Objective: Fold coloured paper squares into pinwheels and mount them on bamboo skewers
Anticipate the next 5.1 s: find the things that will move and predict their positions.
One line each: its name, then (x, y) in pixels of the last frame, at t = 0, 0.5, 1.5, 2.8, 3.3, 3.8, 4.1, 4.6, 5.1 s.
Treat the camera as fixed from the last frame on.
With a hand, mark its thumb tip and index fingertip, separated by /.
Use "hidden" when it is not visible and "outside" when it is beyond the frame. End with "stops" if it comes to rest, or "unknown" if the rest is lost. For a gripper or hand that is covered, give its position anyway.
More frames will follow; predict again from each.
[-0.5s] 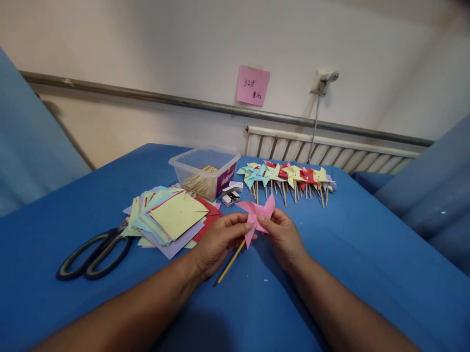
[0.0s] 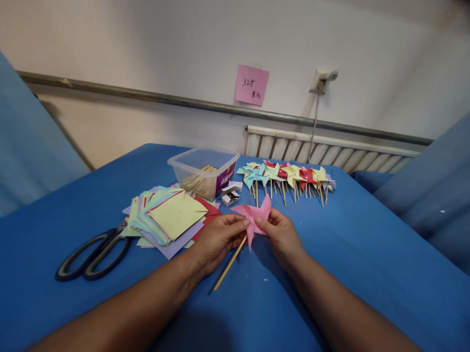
left hand: (251, 222)/(251, 225) (250, 219)/(252, 221) (249, 224)/(239, 215) (246, 224)/(249, 212) (250, 225)/(247, 213) (253, 223)/(248, 227) (253, 220)/(249, 229) (250, 216)/(252, 229) (250, 228)/(250, 233)

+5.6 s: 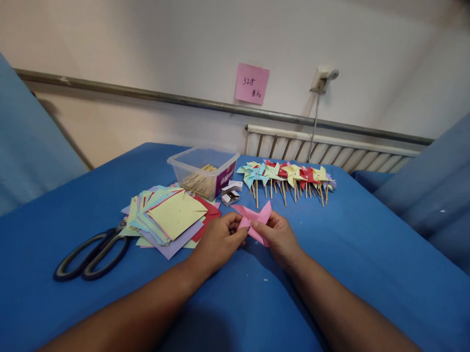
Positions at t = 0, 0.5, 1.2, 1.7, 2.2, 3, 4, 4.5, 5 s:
pink paper pinwheel on a bamboo skewer: (253, 222) (253, 221) (260, 213) (262, 208) (262, 208) (246, 199) (238, 180) (280, 171) (280, 173)
left hand: (251, 225)/(250, 228) (250, 225)/(250, 238) (251, 240)/(254, 240) (253, 235)/(255, 246) (259, 235)/(260, 248) (252, 221)/(251, 222) (244, 212)/(242, 208) (251, 229)/(251, 225) (252, 232)/(253, 232)
right hand: (252, 222)/(250, 217) (252, 222)/(253, 219) (263, 213)/(263, 210) (263, 209)/(262, 211) (263, 210)/(262, 209) (254, 215)/(255, 213) (239, 231)/(246, 235) (276, 203)/(277, 208) (282, 204)/(282, 208)

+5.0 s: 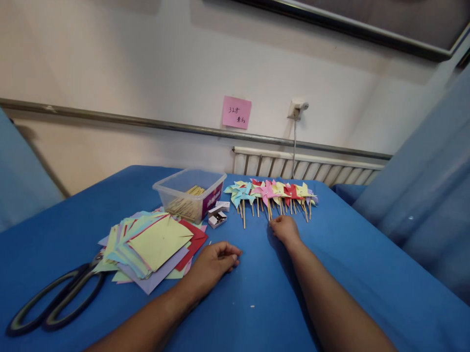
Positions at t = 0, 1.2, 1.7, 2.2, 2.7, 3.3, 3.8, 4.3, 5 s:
pale yellow paper square: (161, 242) (161, 242) (161, 242) (161, 242) (161, 242) (173, 237) (169, 233) (172, 232) (172, 219)
left hand: (240, 257)/(241, 256) (242, 273)/(247, 270) (242, 270)/(247, 268) (234, 272)/(238, 272) (220, 254)/(220, 258) (180, 250)/(177, 234) (181, 233)/(176, 244) (173, 235)/(169, 248) (164, 220)/(164, 215)

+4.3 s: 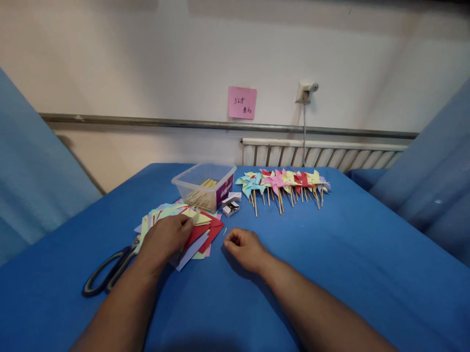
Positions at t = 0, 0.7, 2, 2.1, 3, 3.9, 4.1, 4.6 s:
pale yellow paper square: (191, 219) (189, 208) (244, 214) (244, 213) (246, 213) (242, 210) (244, 210) (246, 213)
left hand: (192, 222)/(190, 233) (183, 209)/(182, 205) (240, 214)/(235, 222) (240, 215)/(236, 220) (244, 219)/(243, 219) (236, 213)/(237, 215) (239, 213)/(240, 217) (239, 215)/(243, 218)
right hand: (227, 244)/(226, 248) (224, 244)/(224, 248) (247, 212)/(245, 212) (247, 212)/(246, 211) (255, 207)/(251, 209) (250, 211)/(247, 210) (253, 208)/(251, 208) (256, 207)/(255, 210)

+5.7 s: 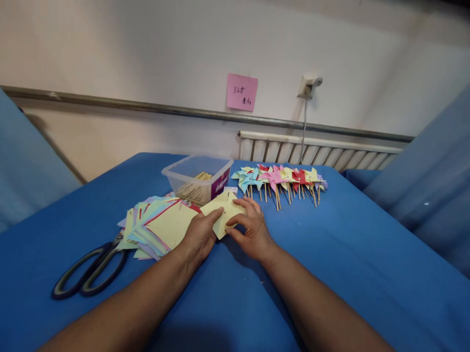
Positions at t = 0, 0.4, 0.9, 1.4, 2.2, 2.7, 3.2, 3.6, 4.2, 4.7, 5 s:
pale yellow paper square: (224, 212) (223, 212) (224, 212) (227, 213) (228, 213) (227, 213) (228, 213) (228, 212) (229, 214) (240, 228) (239, 223)
left hand: (227, 209)/(227, 202) (228, 210)/(227, 204) (230, 211)/(229, 204) (235, 215)/(236, 209) (239, 220)/(241, 209) (239, 217)/(239, 210) (239, 216)/(239, 209) (239, 216)/(239, 210) (237, 217)/(237, 209) (238, 233)/(244, 230) (240, 226)/(241, 222)
right hand: (229, 230)/(227, 226) (229, 229)/(228, 228) (230, 227)/(229, 225) (236, 220)/(237, 225) (237, 219)/(239, 225) (236, 219)/(239, 225) (237, 219)/(239, 225) (237, 218)/(240, 225) (238, 217)/(243, 211) (237, 226)/(240, 214) (237, 220)/(243, 213)

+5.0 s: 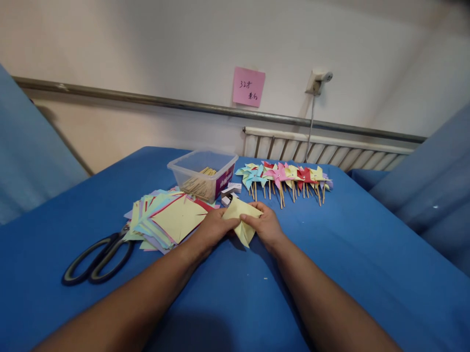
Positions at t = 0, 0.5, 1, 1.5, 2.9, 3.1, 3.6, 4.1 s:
pale yellow paper square: (242, 218) (242, 212) (231, 205) (226, 203) (235, 209) (235, 209) (236, 210) (238, 214)
left hand: (243, 221)/(244, 218) (244, 215)/(247, 211) (232, 207)/(235, 199) (227, 205)/(229, 197) (241, 215)/(241, 211) (241, 214)/(241, 210) (241, 215)/(241, 213) (242, 220)/(243, 217)
right hand: (240, 216)/(246, 209) (244, 209)/(251, 205) (247, 208)/(252, 199) (240, 225)/(232, 209) (242, 218)/(247, 221) (242, 218)/(247, 222) (242, 217)/(246, 221) (247, 208)/(251, 204)

